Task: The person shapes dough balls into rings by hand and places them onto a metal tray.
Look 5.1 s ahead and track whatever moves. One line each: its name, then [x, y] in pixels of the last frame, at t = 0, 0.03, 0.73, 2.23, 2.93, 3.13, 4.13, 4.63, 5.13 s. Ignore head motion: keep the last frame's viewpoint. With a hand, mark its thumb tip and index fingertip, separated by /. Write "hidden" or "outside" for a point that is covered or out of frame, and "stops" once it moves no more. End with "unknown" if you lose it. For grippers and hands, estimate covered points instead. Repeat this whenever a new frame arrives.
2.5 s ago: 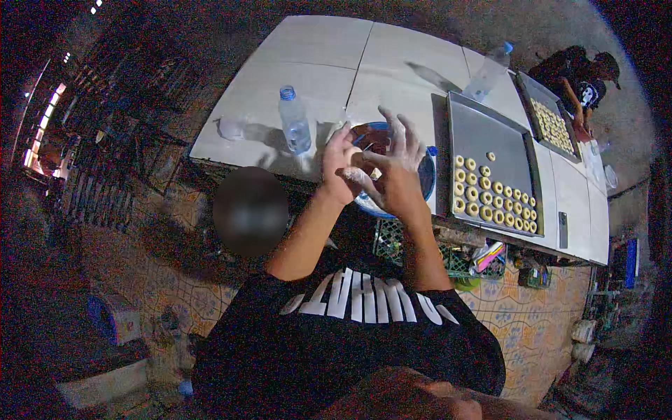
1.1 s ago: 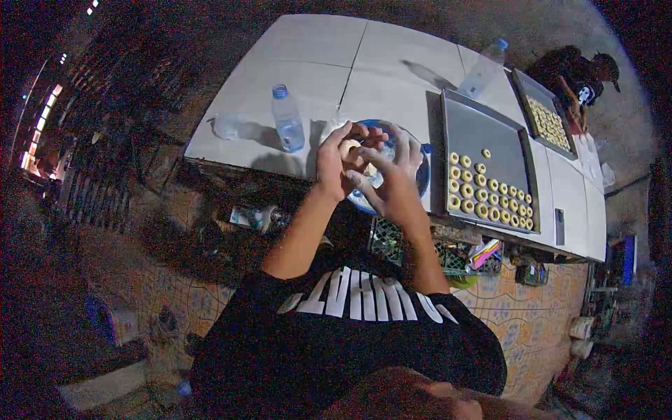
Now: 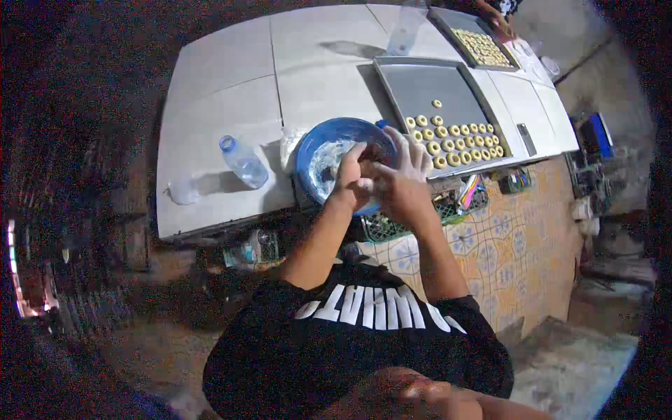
pale dough ring: hidden hidden [367, 169] [465, 139] [457, 139] [459, 130] [442, 113] stops
left hand: [363, 138]/[378, 144] [364, 138]/[380, 145] [346, 138]/[370, 135] [467, 141]/[462, 136] [452, 142]/[448, 135] [456, 139]/[453, 131] [431, 143]/[433, 144] [423, 141]/[423, 141] [417, 134]/[414, 122]
right hand: [370, 181]/[370, 165] [373, 182]/[372, 166] [376, 178]/[374, 159] [467, 143]/[463, 134] [460, 143]/[455, 132] [460, 139]/[456, 124] [443, 117]/[439, 114] [446, 126]/[439, 117] [444, 123]/[437, 114]

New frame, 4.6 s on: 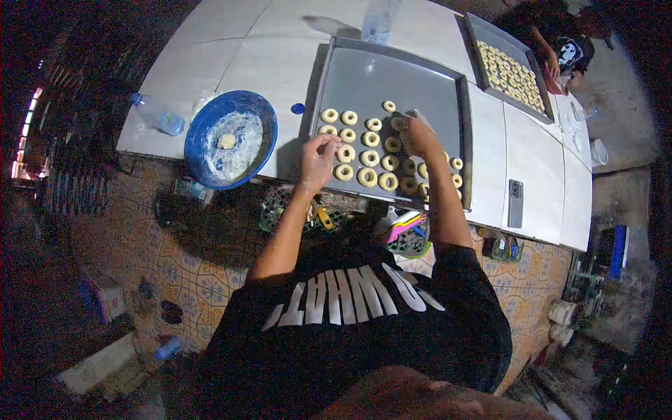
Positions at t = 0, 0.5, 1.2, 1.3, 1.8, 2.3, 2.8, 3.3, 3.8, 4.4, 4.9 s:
left hand: [335, 141]/[338, 142] [339, 131]/[339, 116] [338, 133]/[334, 124] stops
right hand: [397, 138]/[393, 125] [403, 136]/[400, 123] [399, 138]/[397, 122] [398, 140]/[398, 123] [410, 134]/[400, 123] [401, 135]/[398, 121] [401, 137]/[405, 117] [394, 129]/[402, 119] [401, 128]/[403, 121] [409, 130]/[408, 118] [397, 130]/[396, 118]

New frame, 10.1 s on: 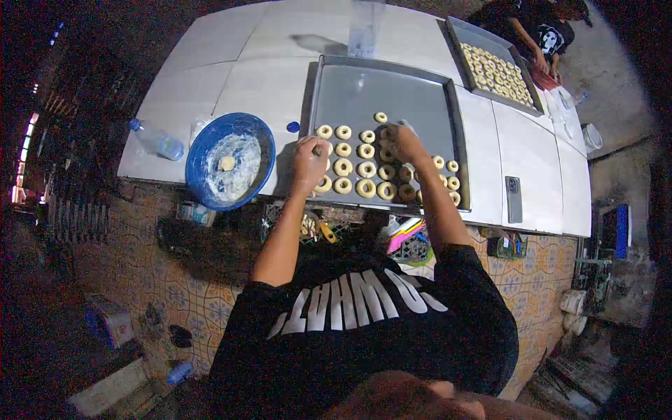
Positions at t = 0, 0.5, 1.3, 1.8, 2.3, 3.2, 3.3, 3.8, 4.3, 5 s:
right hand: [382, 140]/[388, 133] [385, 136]/[388, 131] [390, 147]/[385, 134] [399, 142]/[398, 131] [405, 138]/[400, 129] [394, 146]/[391, 132] [392, 145]/[387, 134] [392, 139]/[397, 138] [387, 136]/[392, 136] [387, 142]/[393, 142]

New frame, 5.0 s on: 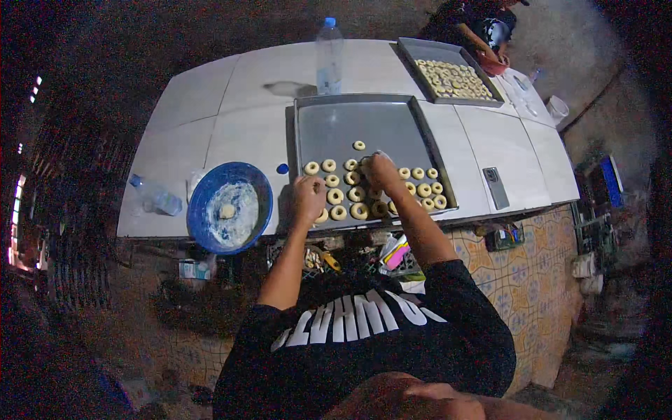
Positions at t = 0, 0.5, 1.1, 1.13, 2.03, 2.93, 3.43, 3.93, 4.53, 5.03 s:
right hand: [364, 167]/[369, 166] [366, 166]/[366, 160] [371, 163]/[358, 156] [369, 163]/[357, 157] [366, 172]/[360, 165] [366, 164]/[365, 159] [367, 164]/[367, 159] [363, 164]/[362, 156] [367, 160]/[365, 157] [360, 168]/[360, 162]

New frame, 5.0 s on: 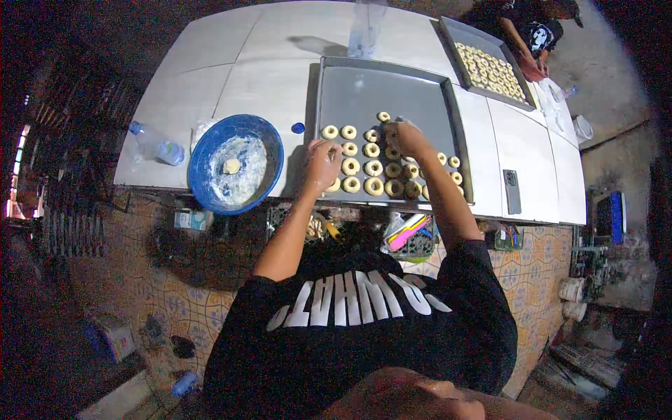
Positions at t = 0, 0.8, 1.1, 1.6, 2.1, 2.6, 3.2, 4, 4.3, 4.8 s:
right hand: [386, 141]/[387, 135] [397, 137]/[390, 130] [397, 141]/[396, 132] [400, 142]/[398, 134] [402, 141]/[397, 130] [402, 142]/[390, 128] [399, 142]/[395, 130] [399, 143]/[401, 128] [397, 148]/[392, 133] [404, 142]/[397, 122]

